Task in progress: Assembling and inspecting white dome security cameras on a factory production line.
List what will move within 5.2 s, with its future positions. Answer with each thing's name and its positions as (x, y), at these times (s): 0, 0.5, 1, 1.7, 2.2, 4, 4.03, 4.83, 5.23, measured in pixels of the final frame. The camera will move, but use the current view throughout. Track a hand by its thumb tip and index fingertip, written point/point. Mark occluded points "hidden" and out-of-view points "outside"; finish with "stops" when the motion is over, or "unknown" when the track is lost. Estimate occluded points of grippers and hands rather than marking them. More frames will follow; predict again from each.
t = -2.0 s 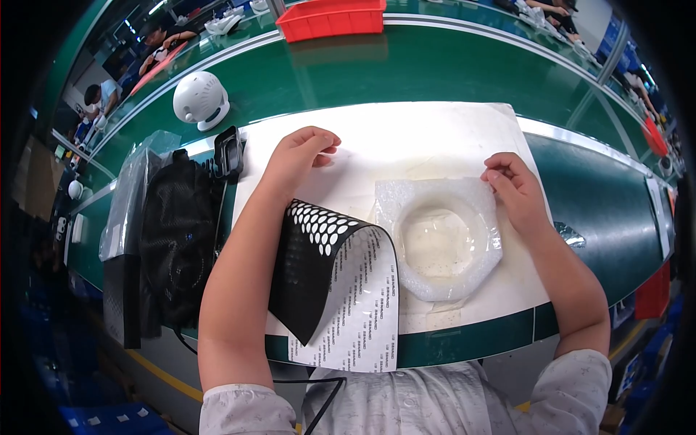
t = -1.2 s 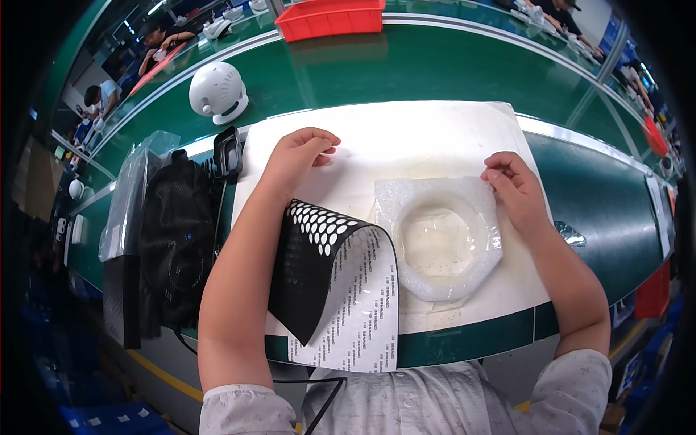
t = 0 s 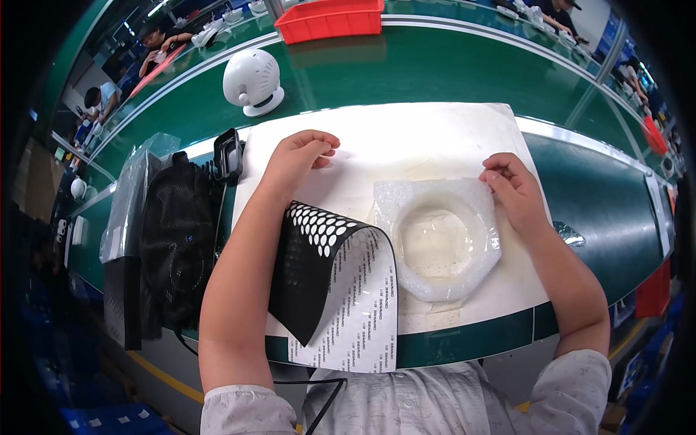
black adhesive pad sheet: (326, 278) (326, 278) (326, 278) (326, 278) (326, 278) (411, 334) stops
left hand: (326, 144)/(336, 142) (327, 142)/(336, 142) (328, 139)/(338, 143) (329, 135)/(337, 142) (288, 182)/(291, 176) (411, 357)/(389, 334) (416, 354)/(393, 329) (399, 336)/(380, 335) (405, 343)/(396, 337)
right hand: (490, 176)/(484, 166) (490, 176)/(484, 167) (489, 178)/(484, 167) (491, 175)/(485, 166) (452, 157)/(443, 147) (454, 371)/(482, 326) (450, 360)/(473, 325) (489, 325)/(497, 325) (472, 329)/(494, 321)

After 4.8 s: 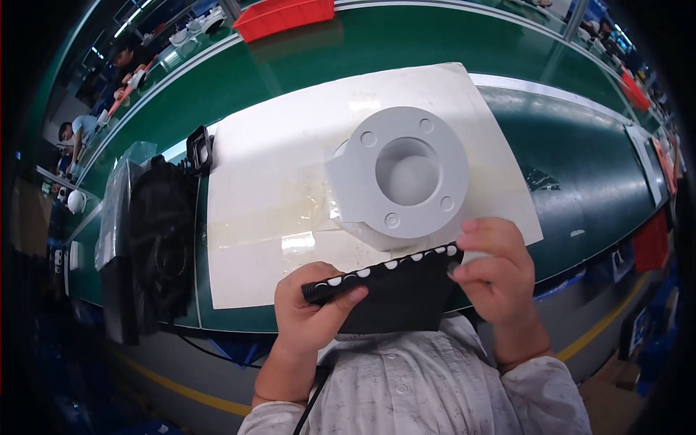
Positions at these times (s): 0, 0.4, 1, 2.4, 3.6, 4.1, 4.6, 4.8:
white dome camera: (399, 176) (399, 176) (399, 176) (412, 189) (417, 185) stops
black adhesive pad sheet: (389, 291) (390, 295) (403, 287) (433, 290) (434, 285) (429, 285) stops
round black foot pad: hidden (483, 239) (507, 190) (437, 32) hidden hidden hidden hidden
round black foot pad: hidden hidden (434, 225) (408, 68) hidden (410, 231) stops
round black foot pad: hidden hidden hidden (436, 137) (386, 146) stops
left hand: (361, 288)/(343, 288) (371, 296)/(360, 290) (374, 291)/(354, 281) (390, 294)/(381, 277) (394, 289)/(385, 271) (391, 285)/(382, 262) (394, 283)/(378, 267) (394, 281)/(375, 268)
right hand: (455, 268)/(460, 264) (435, 273)/(443, 251) (442, 266)/(438, 226) (458, 133)/(433, 32) (425, 193)/(405, 152) (421, 230)/(418, 224) (421, 272)/(422, 261) (436, 266)/(446, 268)

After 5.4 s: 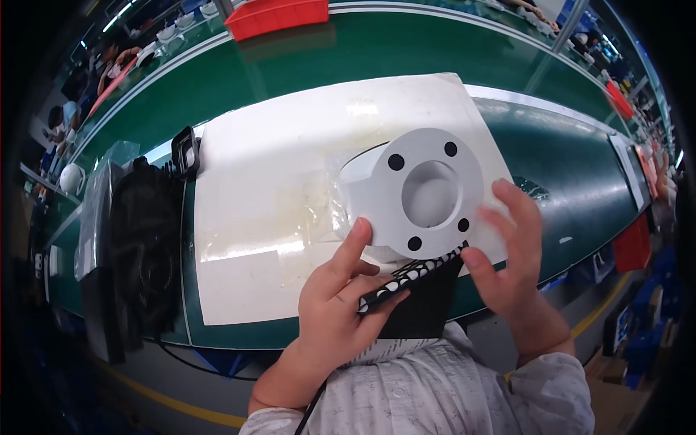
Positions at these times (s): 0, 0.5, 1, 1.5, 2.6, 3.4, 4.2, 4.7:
white dome camera: (413, 194) (427, 82) (429, 46) stops
black adhesive pad sheet: (419, 294) (415, 296) (412, 293) (404, 297) (385, 290) (397, 297) (415, 296) (413, 297)
round black foot pad: (414, 243) (438, 95) hidden hidden hidden hidden hidden hidden
round black foot pad: (396, 162) (394, 57) hidden hidden hidden hidden hidden hidden
round black foot pad: (450, 149) (421, 30) hidden hidden hidden hidden hidden hidden
left hand: (394, 293)/(378, 283) (394, 309)/(385, 291) (392, 313)/(383, 293) (376, 300)/(366, 284) (350, 288)/(339, 265) (369, 308)/(365, 281) (395, 300)/(383, 272) (390, 301)/(380, 273)
right hand: (468, 245)/(468, 219) (460, 67)/(450, 60) (418, 77)/(425, 72) (404, 134)/(398, 122) (397, 134)/(395, 125) (398, 141)/(396, 129) (423, 139)/(418, 126) (420, 139)/(415, 125)

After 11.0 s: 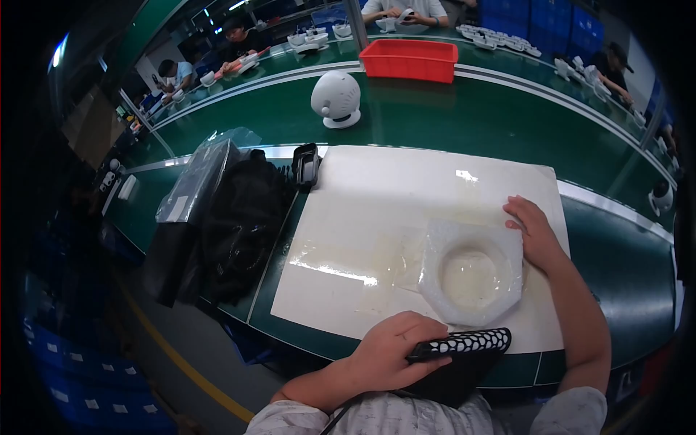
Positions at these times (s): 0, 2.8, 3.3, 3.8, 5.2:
white dome camera: (336, 99) (336, 99) (336, 99) (336, 99) (503, 107)

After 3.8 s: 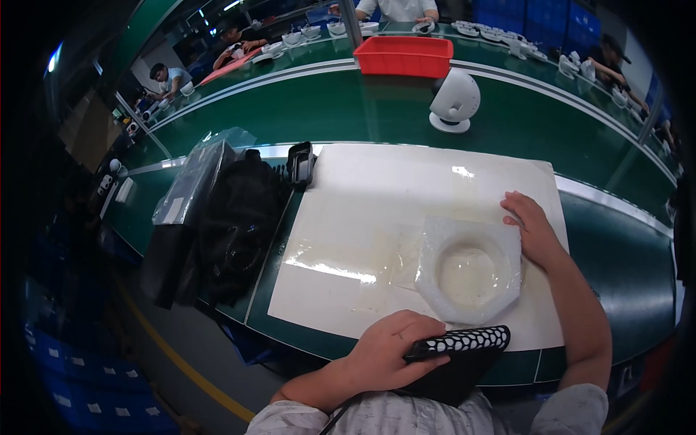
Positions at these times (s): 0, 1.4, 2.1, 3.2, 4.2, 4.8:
white dome camera: (455, 100) (501, 104) (487, 272) stops
black adhesive pad sheet: (457, 357) (461, 361) (455, 355) (441, 360) (451, 360) (448, 361)
left hand: (442, 358)/(445, 328) (433, 374)/(438, 341) (430, 362)/(430, 338) (418, 358)/(402, 356) (427, 360)/(415, 354) (425, 363)/(416, 353)
right hand: (508, 221)/(507, 207) (479, 139)/(486, 125) (525, 256)/(519, 236) (483, 349)/(493, 342) (529, 344)/(552, 325) (535, 257)/(552, 194)

